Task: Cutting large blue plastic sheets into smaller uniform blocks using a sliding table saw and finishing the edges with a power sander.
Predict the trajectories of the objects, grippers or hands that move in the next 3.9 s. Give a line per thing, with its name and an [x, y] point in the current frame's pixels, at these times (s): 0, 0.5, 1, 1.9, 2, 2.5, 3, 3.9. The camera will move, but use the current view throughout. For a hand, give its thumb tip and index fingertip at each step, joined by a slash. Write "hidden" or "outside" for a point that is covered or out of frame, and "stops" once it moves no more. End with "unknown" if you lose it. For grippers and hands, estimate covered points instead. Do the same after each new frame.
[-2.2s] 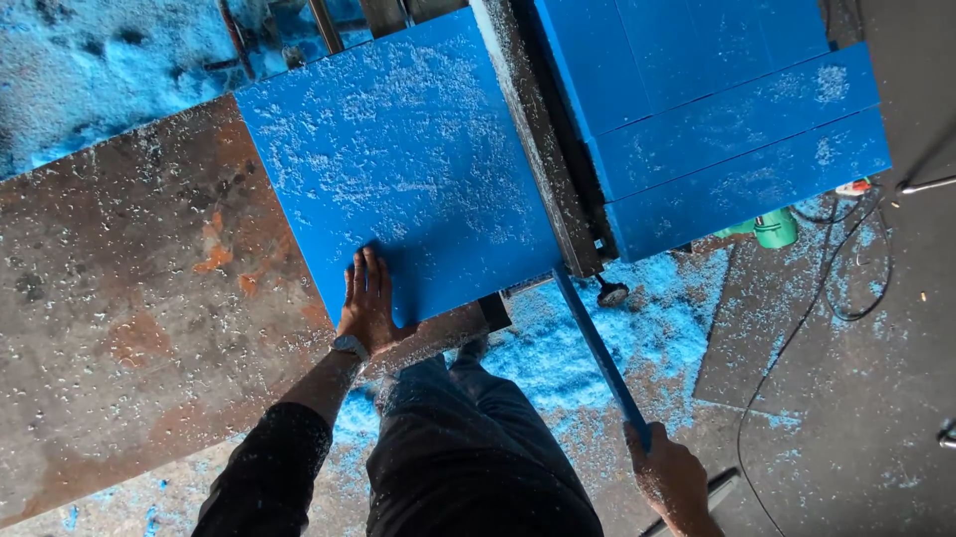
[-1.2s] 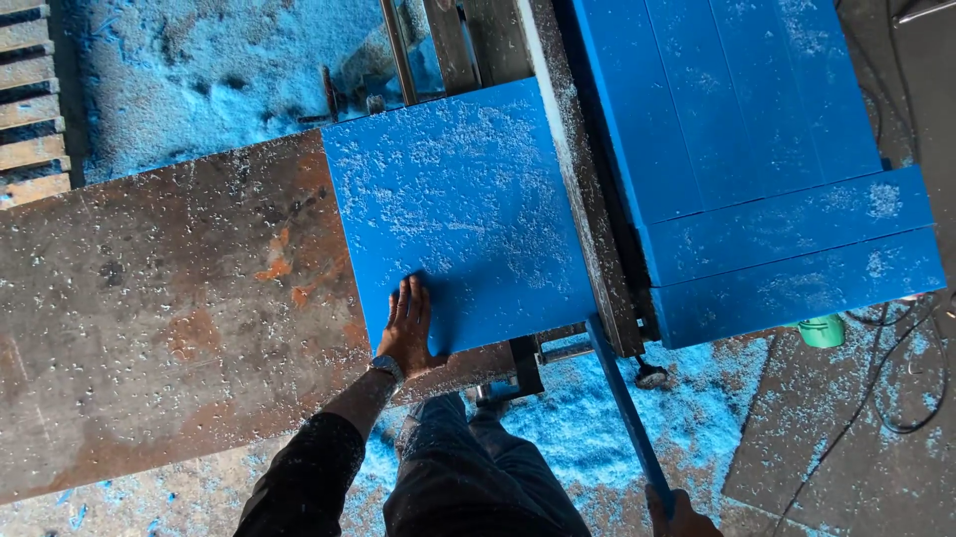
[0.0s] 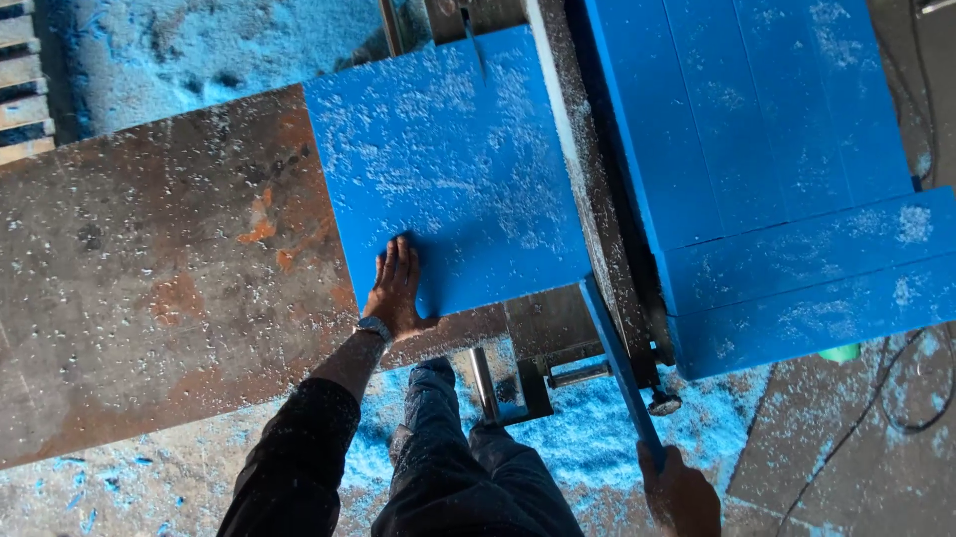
large blue plastic sheet: [445, 176] [412, 112] [406, 85] [417, 29] [415, 23] outside outside outside
blue plastic push stick: [623, 373] [584, 308] [581, 266] [575, 211] [572, 206] [567, 113] [460, 66] [369, 47]
rusty metal sliding saw table: [202, 276] [193, 210] [186, 185] [198, 135] [198, 125] [202, 101] [195, 104] [231, 84]
left hand: [438, 316]/[414, 249] [409, 256]/[381, 188] [406, 219]/[377, 151] [410, 166]/[384, 95] [409, 162]/[383, 91] [389, 117]/[363, 50] [378, 109]/[351, 44] [382, 74]/outside
right hand: [642, 451]/[660, 473] [599, 382]/[622, 400] [597, 337]/[620, 350] [588, 268]/[615, 279] [585, 264]/[607, 280] [581, 162]/[603, 183] [472, 125]/[485, 126] outside

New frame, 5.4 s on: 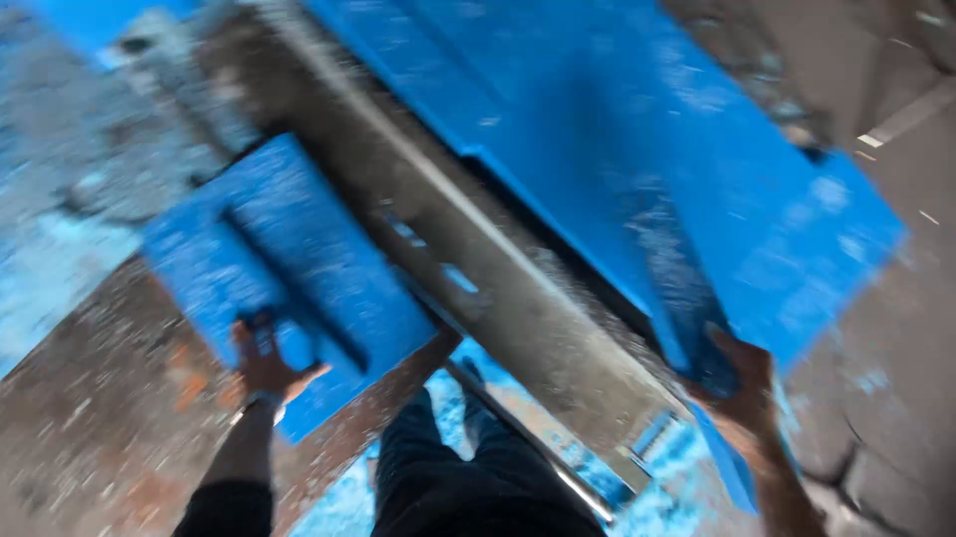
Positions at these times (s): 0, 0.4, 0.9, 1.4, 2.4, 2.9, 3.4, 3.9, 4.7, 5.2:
large blue plastic sheet: [287, 283] [301, 284] [313, 292] [311, 292] [367, 353] [445, 416] [522, 496] outside outside [565, 533]
rectangular blue plastic block: [698, 336] [688, 290] [674, 285] [751, 292] stops
rusty metal sliding saw table: [157, 418] [157, 418] [157, 418] [141, 533] outside outside outside outside outside outside
left hand: [328, 362]/[264, 316] [357, 396]/[306, 386] [380, 410]/[328, 394] [369, 403]/[326, 393] [410, 462]/[368, 487] outside outside outside outside outside
right hand: [680, 387]/[711, 335] [711, 362]/[735, 309] [710, 356]/[736, 300] [650, 360]/[655, 344] [506, 420]/[519, 368] [593, 463]/[597, 428] [669, 518]/[673, 503] [700, 532]/[718, 518] [770, 525]/[779, 493] outside

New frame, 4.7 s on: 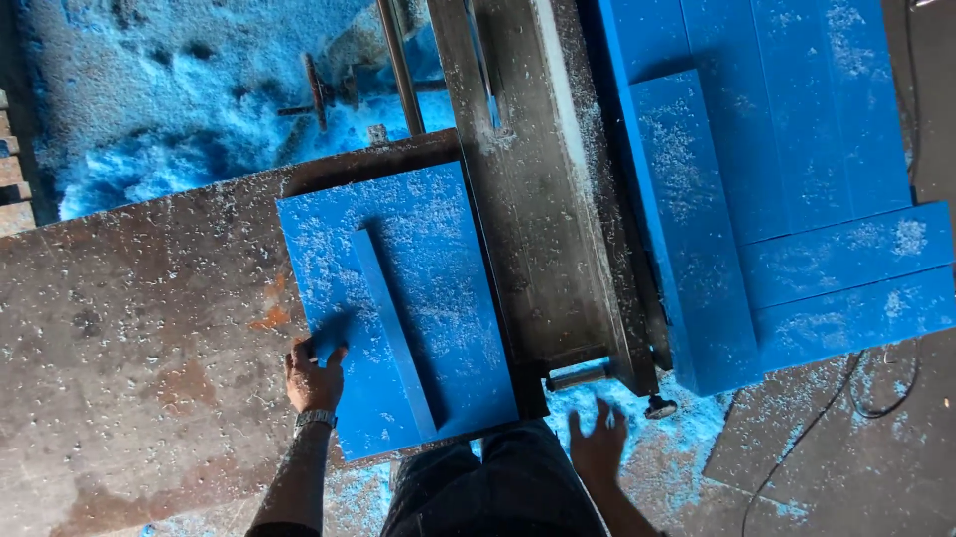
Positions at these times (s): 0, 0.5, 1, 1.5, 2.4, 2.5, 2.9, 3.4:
large blue plastic sheet: [397, 307] [406, 303] [457, 282] [476, 246] [494, 251] [498, 251] [488, 249] [448, 234]
blue plastic push stick: [394, 330] [394, 330] [394, 330] [394, 330] [394, 330] [394, 330] [461, 270] [535, 436]
left hand: [341, 350]/[309, 342] [335, 321]/[318, 312] [387, 301]/[369, 282] [405, 271]/[389, 257] [426, 278]/[406, 256] [429, 282]/[413, 255] [454, 357]/[432, 303] [446, 371]/[409, 313]
right hand: [572, 414]/[599, 399] [505, 413]/[505, 430] [552, 387]/[539, 411] [570, 340]/[562, 355] [576, 354]/[576, 363] [569, 357]/[581, 366] [506, 357]/[527, 344] [576, 499]/[582, 506]

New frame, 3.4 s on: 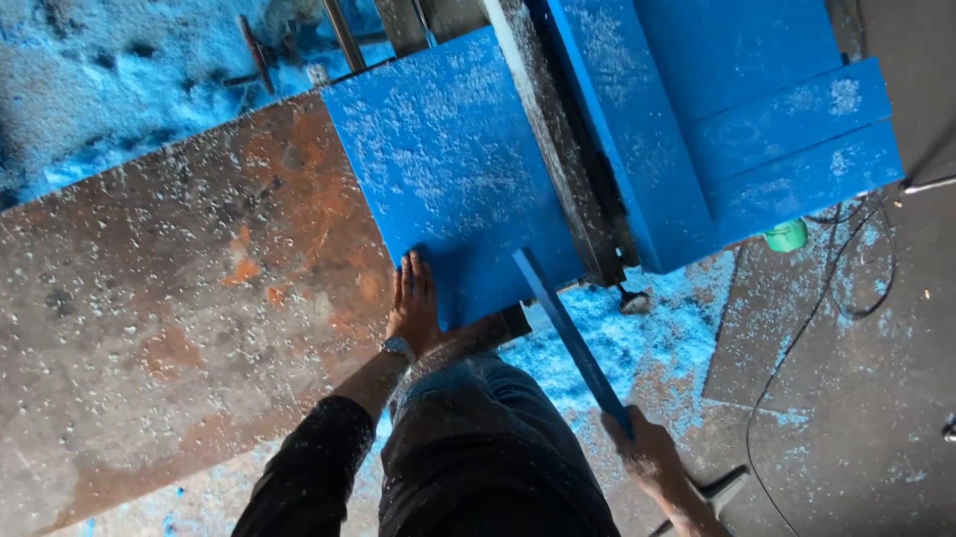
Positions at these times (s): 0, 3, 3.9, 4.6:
large blue plastic sheet: [456, 182] [445, 125] [397, 21] outside
blue plastic push stick: [575, 346] [599, 323] [555, 184] [529, 82]
rusty metal sliding saw table: [202, 313] [175, 243] [158, 138] [150, 22]
left hand: [467, 320]/[425, 266] [439, 268]/[406, 204] [404, 185]/[366, 104] [394, 99]/[356, 8]
right hand: [608, 425]/[614, 432] [622, 403]/[640, 414] [586, 291]/[613, 277] [567, 210]/[590, 222]

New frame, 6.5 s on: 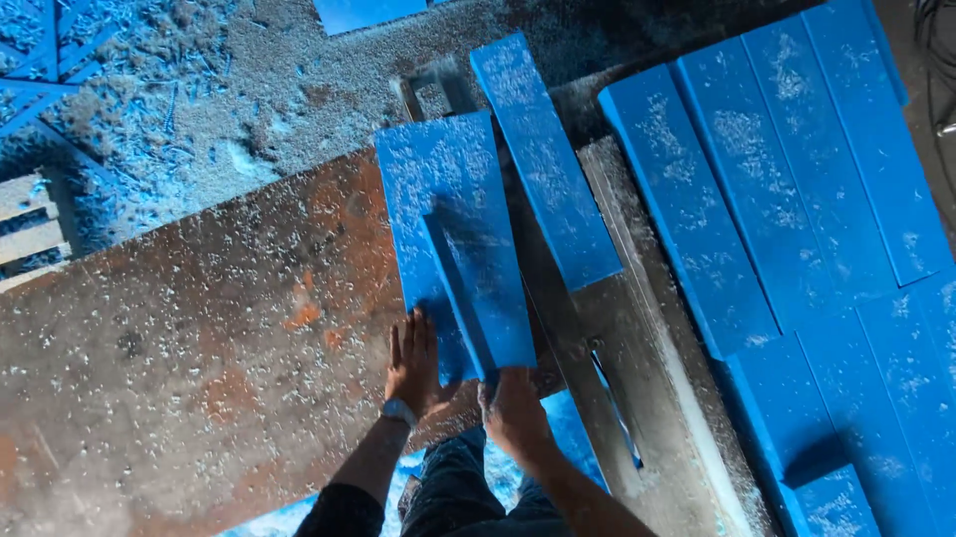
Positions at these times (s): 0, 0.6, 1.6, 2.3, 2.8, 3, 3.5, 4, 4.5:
large blue plastic sheet: [456, 246] [455, 240] [451, 196] [462, 212] [462, 212] [462, 212] [462, 212] [462, 212] [476, 245]
blue plastic push stick: [459, 301] [456, 269] stops
rectangular blue plastic block: [836, 507] [836, 507] [836, 507] [836, 507] [836, 507] outside stops
rectangular blue plastic block: [545, 161] [549, 175] [776, 463] [825, 514] [828, 492] [839, 490] [855, 526] outside outside
rusty metal sliding saw table: [239, 365] [347, 279] stops
left hand: [462, 372]/[427, 320] [460, 371]/[426, 315] [431, 345]/[417, 293] [567, 527]/[557, 504] outside outside outside [490, 415]/[491, 394] [437, 170]/[423, 143]
right hand: [483, 388]/[503, 362] [519, 175]/[557, 114] [786, 510]/[848, 453] outside outside outside outside outside [496, 393]/[474, 404]

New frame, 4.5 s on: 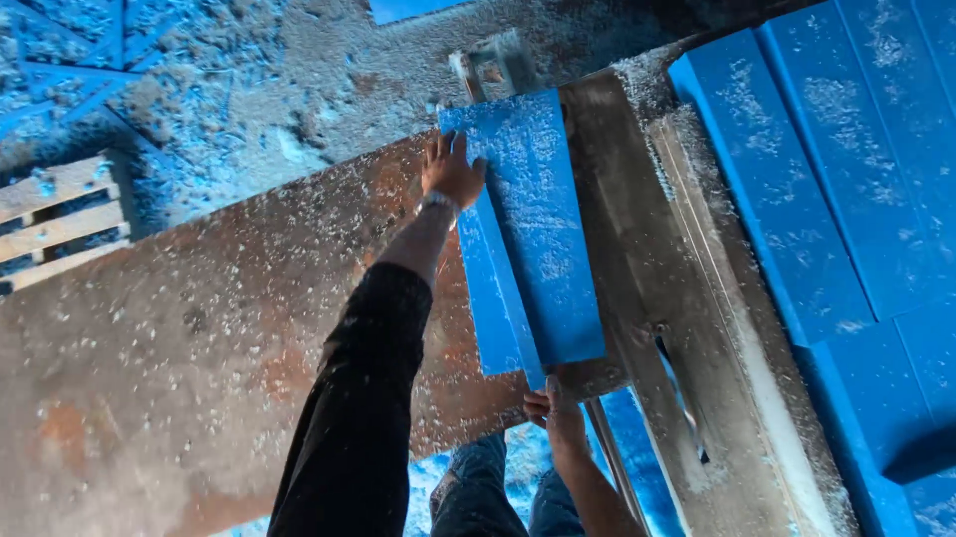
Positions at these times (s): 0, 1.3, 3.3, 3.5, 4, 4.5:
large blue plastic sheet: [523, 231] [505, 294] outside outside outside outside
blue plastic push stick: [505, 280] [505, 280] [505, 280] [505, 280] outside outside
rusty metal sliding saw table: [261, 358] [311, 386] outside stops
left hand: [477, 160]/[461, 134] [432, 195]/[418, 184] outside outside outside outside
right hand: [554, 381]/[532, 393] [537, 437]/[535, 438] outside outside outside outside

